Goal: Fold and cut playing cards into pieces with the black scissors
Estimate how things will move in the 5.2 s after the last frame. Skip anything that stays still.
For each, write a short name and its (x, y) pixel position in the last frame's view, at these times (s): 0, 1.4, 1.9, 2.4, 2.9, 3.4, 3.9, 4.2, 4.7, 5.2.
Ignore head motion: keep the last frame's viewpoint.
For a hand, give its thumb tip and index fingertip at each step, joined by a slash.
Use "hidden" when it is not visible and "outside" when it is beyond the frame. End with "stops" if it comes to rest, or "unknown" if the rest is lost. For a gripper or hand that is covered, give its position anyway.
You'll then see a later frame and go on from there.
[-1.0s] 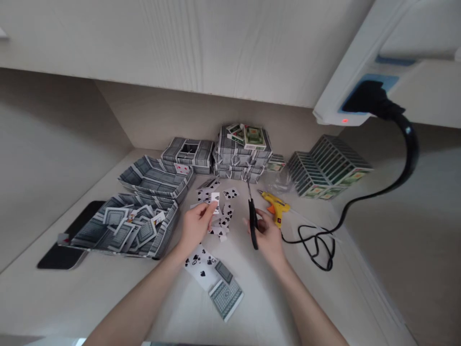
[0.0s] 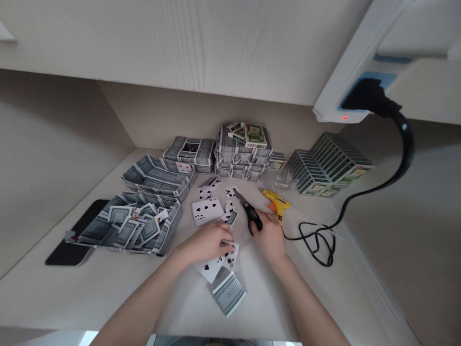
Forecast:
black scissors: (249, 211) (246, 217) (250, 215) (242, 223) (236, 234) stops
spades playing card: (207, 210) (217, 208) (213, 202) (207, 199) (199, 202) (213, 206) stops
face-up clubs playing card: (215, 263) (205, 253) stops
left hand: (235, 251)/(232, 252) (218, 207)/(216, 204) (216, 203)/(213, 205) (209, 200)/(207, 202) (200, 200)/(201, 205) (211, 208)/(213, 213) stops
right hand: (255, 222)/(255, 210) (254, 227)/(258, 221) (246, 223)/(249, 213) (245, 234)/(238, 225) (238, 251)/(235, 244) (237, 249)/(236, 247) (236, 243)/(234, 244) (237, 243)/(232, 243) (232, 246)/(226, 242) (231, 247)/(225, 238)

